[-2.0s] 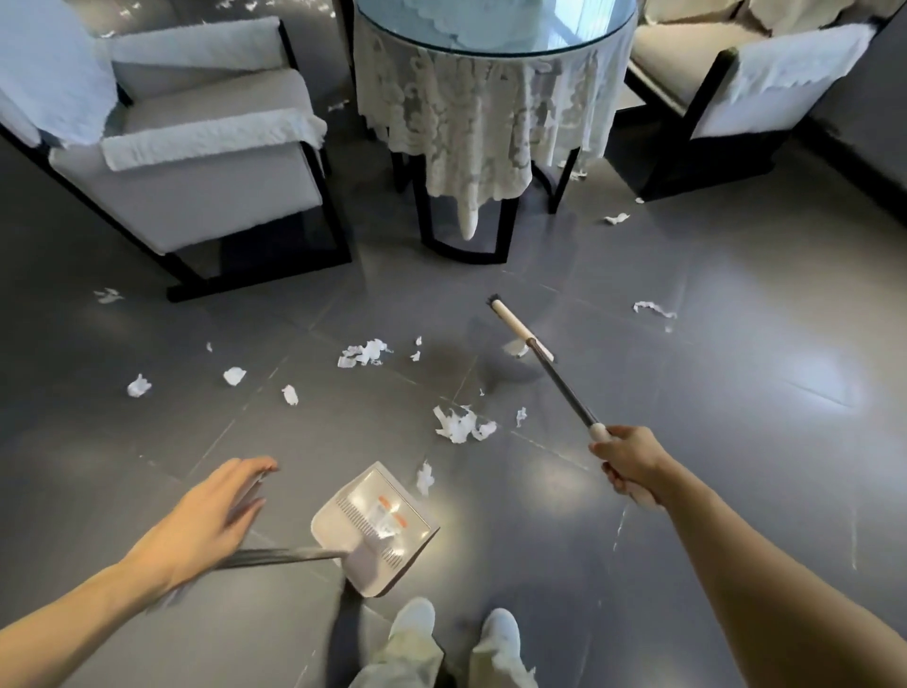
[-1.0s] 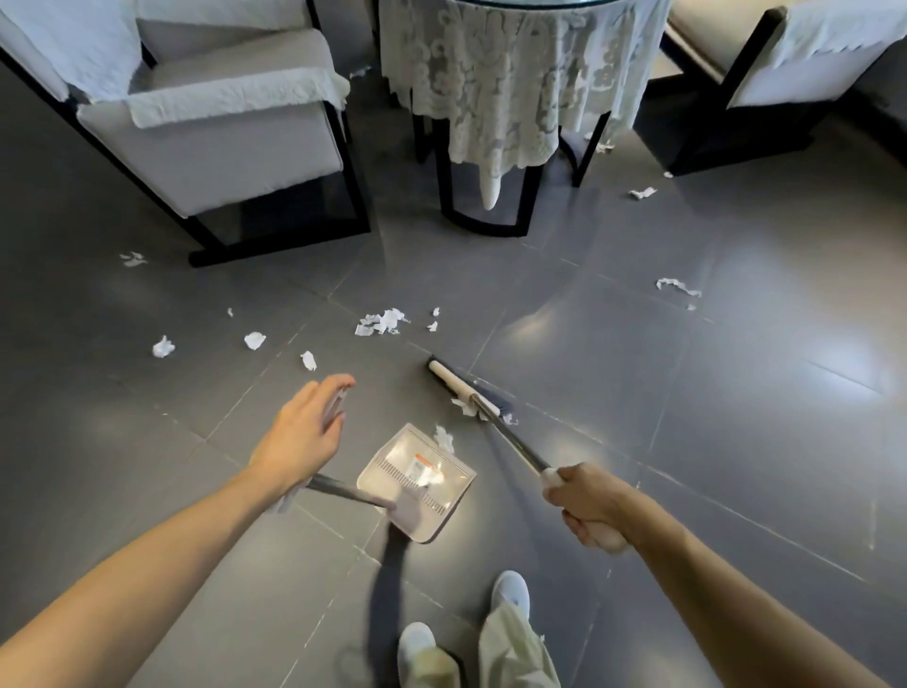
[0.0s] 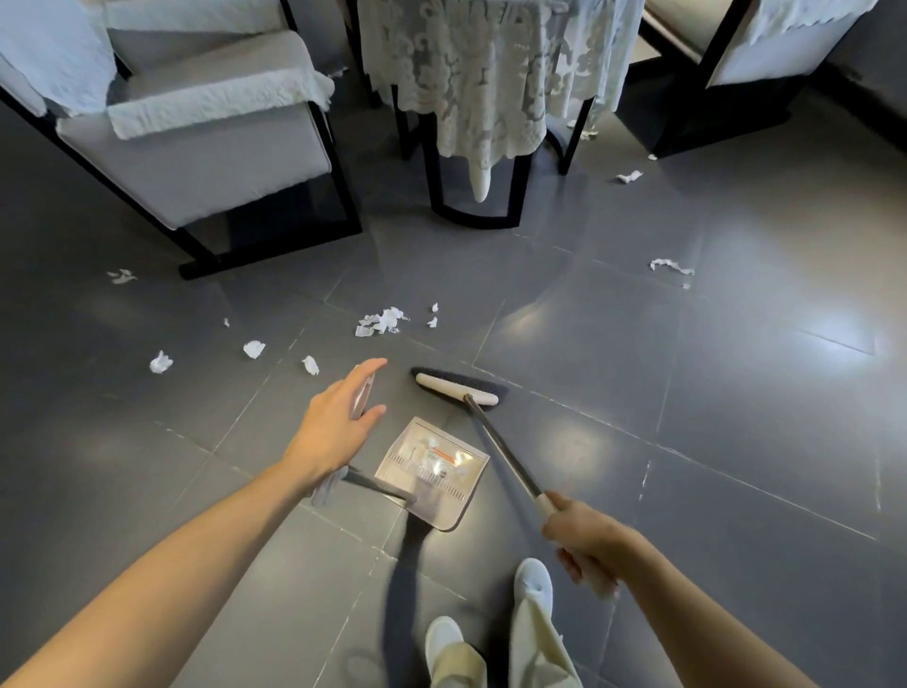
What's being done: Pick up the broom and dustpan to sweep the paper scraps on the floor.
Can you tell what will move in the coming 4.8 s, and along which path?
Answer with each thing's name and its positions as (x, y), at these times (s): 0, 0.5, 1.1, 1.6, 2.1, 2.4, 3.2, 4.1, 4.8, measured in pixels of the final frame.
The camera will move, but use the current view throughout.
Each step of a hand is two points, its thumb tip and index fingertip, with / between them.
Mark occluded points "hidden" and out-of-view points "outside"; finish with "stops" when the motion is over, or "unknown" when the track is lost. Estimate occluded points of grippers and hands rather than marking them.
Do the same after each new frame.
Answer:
long-handled broom: (503, 451) (520, 416) (703, 237) (790, 157) (824, 141) (802, 147) (818, 100) (790, 91) (805, 17)
beige long-handled dustpan: (431, 472) (447, 454) (609, 249) (697, 161) (727, 137) (734, 138) (730, 131) (726, 119) (754, 39)
curled white paper strip: (669, 265) (669, 265) (669, 265) (669, 265) (669, 265) (771, 125) hidden hidden hidden
left hand: (382, 404)/(384, 360) (401, 374)/(401, 342) (566, 204)/(575, 172) (663, 122)/(674, 98) (709, 99)/(723, 80) (711, 92)/(728, 74) (717, 87)/(732, 71) (702, 71)/(713, 51) (719, 14)/outside
right hand: (548, 529)/(535, 504) (580, 478)/(554, 454) (734, 299)/(717, 283) (814, 201)/(797, 199) (850, 176)/(836, 177) (822, 175)/(809, 182) (840, 132)/(838, 122) (817, 128)/(804, 119) (831, 38)/(815, 39)

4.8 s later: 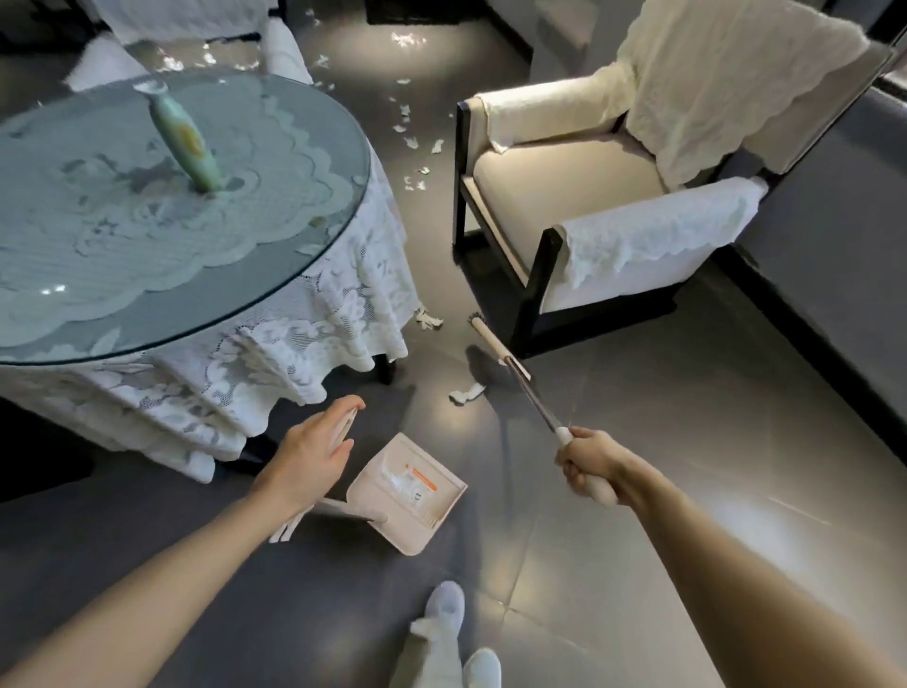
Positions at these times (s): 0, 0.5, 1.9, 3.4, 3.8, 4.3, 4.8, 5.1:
long-handled broom: (537, 401) (504, 359) (496, 319) (485, 658) (434, 647) (300, 676) outside outside
beige long-handled dustpan: (405, 492) (416, 425) (433, 421) (433, 685) outside outside outside outside
twisted white paper scrap: (466, 393) (464, 387) (477, 359) hidden hidden hidden hidden hidden
crumpled white paper scrap: (428, 319) (428, 319) (459, 318) hidden hidden hidden hidden hidden
left hand: (347, 439)/(360, 402) (361, 377)/(368, 345) (366, 401)/(368, 359) (330, 624)/(326, 574) outside outside outside outside
right hand: (566, 461)/(551, 440) (537, 401)/(529, 401) (540, 339)/(542, 343) (542, 656)/(555, 657) (521, 663)/(500, 648) outside/(373, 662) outside outside

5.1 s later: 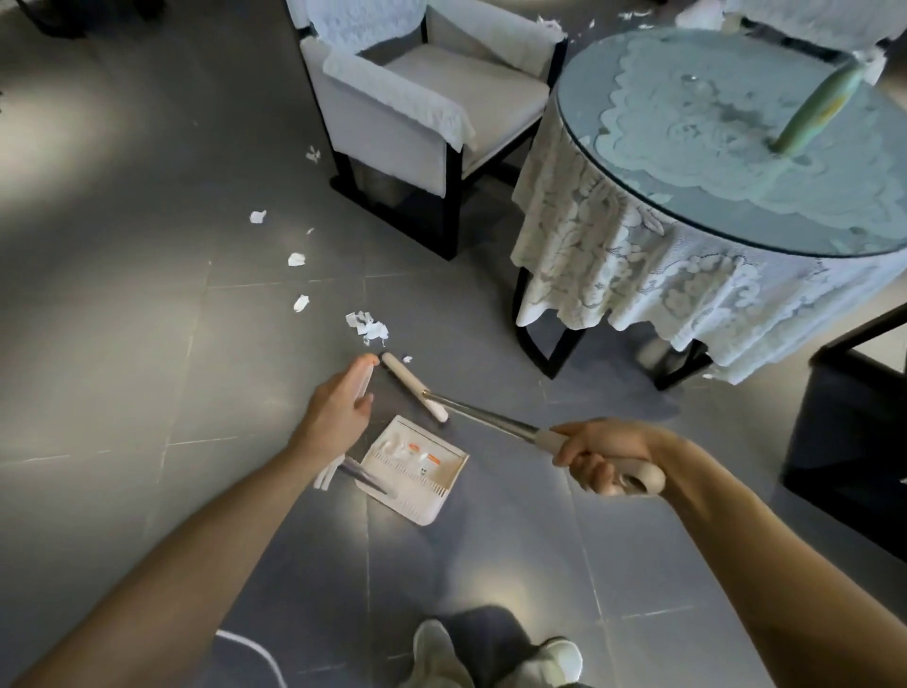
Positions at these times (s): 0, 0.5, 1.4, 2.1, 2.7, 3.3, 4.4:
long-handled broom: (489, 418) (423, 293) (399, 269) (333, 233) (287, 154) (279, 143) (198, 108)
beige long-handled dustpan: (412, 470) (352, 384) (352, 302) (281, 306) (233, 217) (210, 176) (166, 164)
left hand: (366, 396)/(375, 362) (300, 332)/(296, 303) (286, 255)/(281, 234) (210, 267)/(203, 241) (179, 202)/(167, 178) (164, 168)/(154, 148) (117, 131)/(111, 109)
right hand: (560, 463)/(539, 445) (460, 333)/(451, 324) (448, 274)/(432, 270) (366, 264)/(363, 264) (324, 179)/(316, 181) (315, 159)/(312, 165) (247, 121)/(235, 121)

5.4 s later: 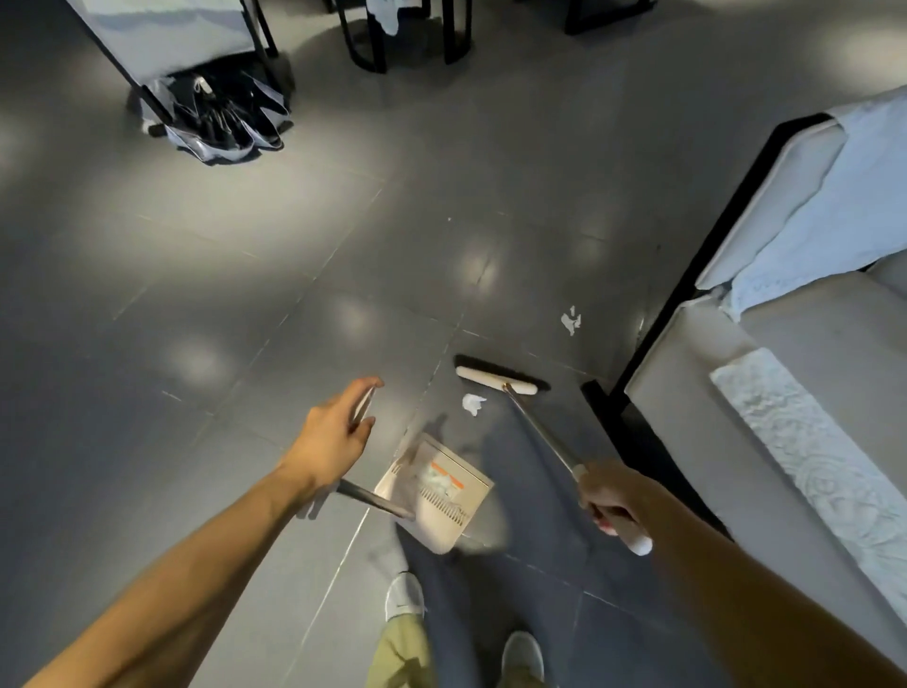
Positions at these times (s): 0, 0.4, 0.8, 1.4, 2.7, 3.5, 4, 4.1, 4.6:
long-handled broom: (544, 433) (476, 448) (479, 375) (599, 254) (479, 105) (429, 86) (451, 41) (478, 38) (664, 67)
beige long-handled dustpan: (435, 492) (399, 445) (397, 387) (485, 247) (421, 124) (389, 81) (419, 45) (443, 38) (596, 36)
left hand: (372, 415)/(381, 382) (373, 359)/(390, 325) (370, 320)/(386, 289) (459, 198)/(473, 177) (414, 77)/(427, 60) (373, 37)/(380, 20) (419, 9)/outside (441, 2)/outside (603, 0)/outside
right hand: (588, 497)/(589, 505) (518, 520)/(517, 507) (522, 449)/(516, 434) (604, 308)/(610, 301) (486, 132)/(496, 134) (431, 104)/(435, 113) (450, 57)/(458, 68) (472, 63)/(483, 68) (638, 93)/(651, 97)

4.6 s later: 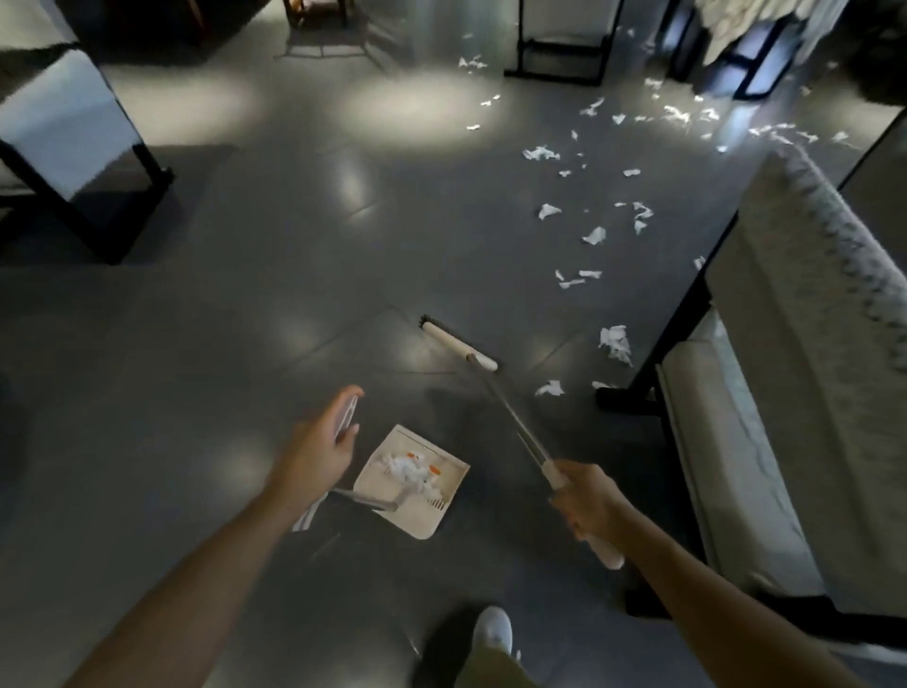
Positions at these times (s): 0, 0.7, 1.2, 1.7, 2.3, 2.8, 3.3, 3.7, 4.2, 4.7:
long-handled broom: (513, 418) (599, 299) (570, 311) (535, 247) (639, 203) (613, 213) (552, 168) (609, 179) (606, 215) (504, 151)
beige long-handled dustpan: (411, 481) (494, 306) (503, 287) (479, 260) (539, 206) (550, 184) (523, 170) (537, 160) (537, 157) (490, 155)
shredded white paper wad: (615, 342) (615, 342) (615, 342) (615, 342) (615, 342) (607, 195) (536, 154) (556, 160) (558, 159) hidden
narrow white paper scrap: hidden hidden (593, 383) (536, 385) stops
small white paper scrap: hidden (642, 369) (642, 369) (642, 369) (642, 369) (642, 369) (642, 369) (642, 369) (624, 364) hidden
left hand: (355, 425)/(360, 394) (477, 265)/(489, 247) (507, 237)/(521, 222) (494, 208)/(509, 195) (540, 164)/(554, 152) (569, 150)/(586, 139) (563, 138)/(580, 131) (565, 137)/(580, 125) (555, 135)/(572, 124) (534, 130)/(549, 125)
right hand: (555, 498)/(547, 466) (604, 349)/(608, 343) (572, 345)/(571, 346) (557, 273)/(560, 276) (631, 233)/(630, 237) (605, 231)/(605, 234) (546, 177)/(550, 189) (588, 190)/(602, 202) (581, 225)/(582, 236) (490, 160)/(492, 166)

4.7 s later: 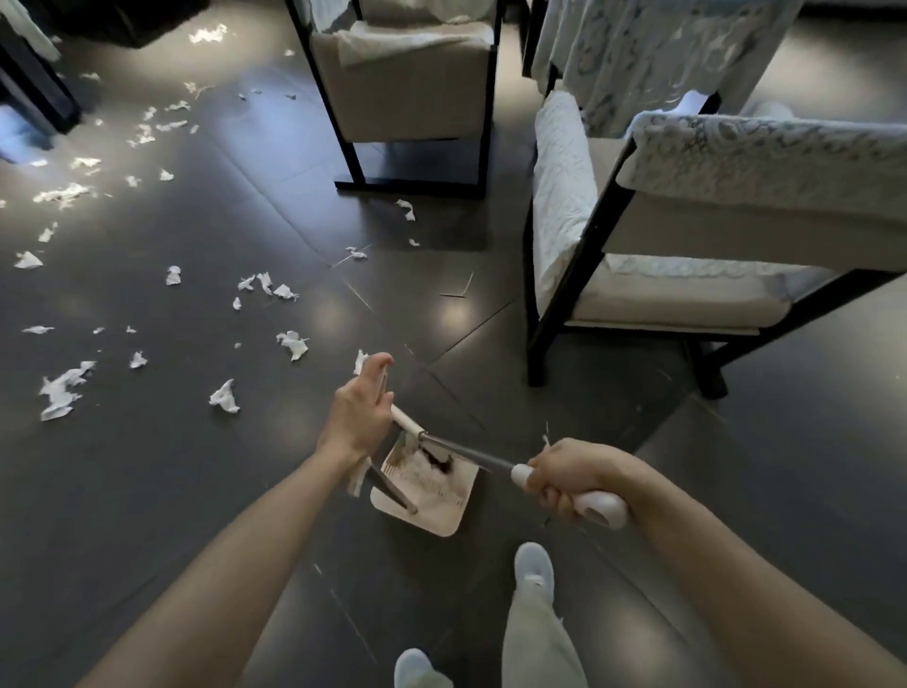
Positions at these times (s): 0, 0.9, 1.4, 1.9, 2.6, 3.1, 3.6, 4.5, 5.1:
long-handled broom: (475, 455) (619, 528) (520, 600) (164, 533) outside outside outside outside outside
beige long-handled dustpan: (425, 485) (475, 595) (465, 606) (213, 631) outside outside outside outside outside
left hand: (388, 391)/(391, 362) (419, 506)/(427, 471) (405, 511)/(408, 472) outside outside outside unknown
right hand: (530, 488)/(517, 483) (656, 590)/(647, 591) (585, 657)/(563, 639) (267, 617)/(255, 589) outside outside outside outside outside

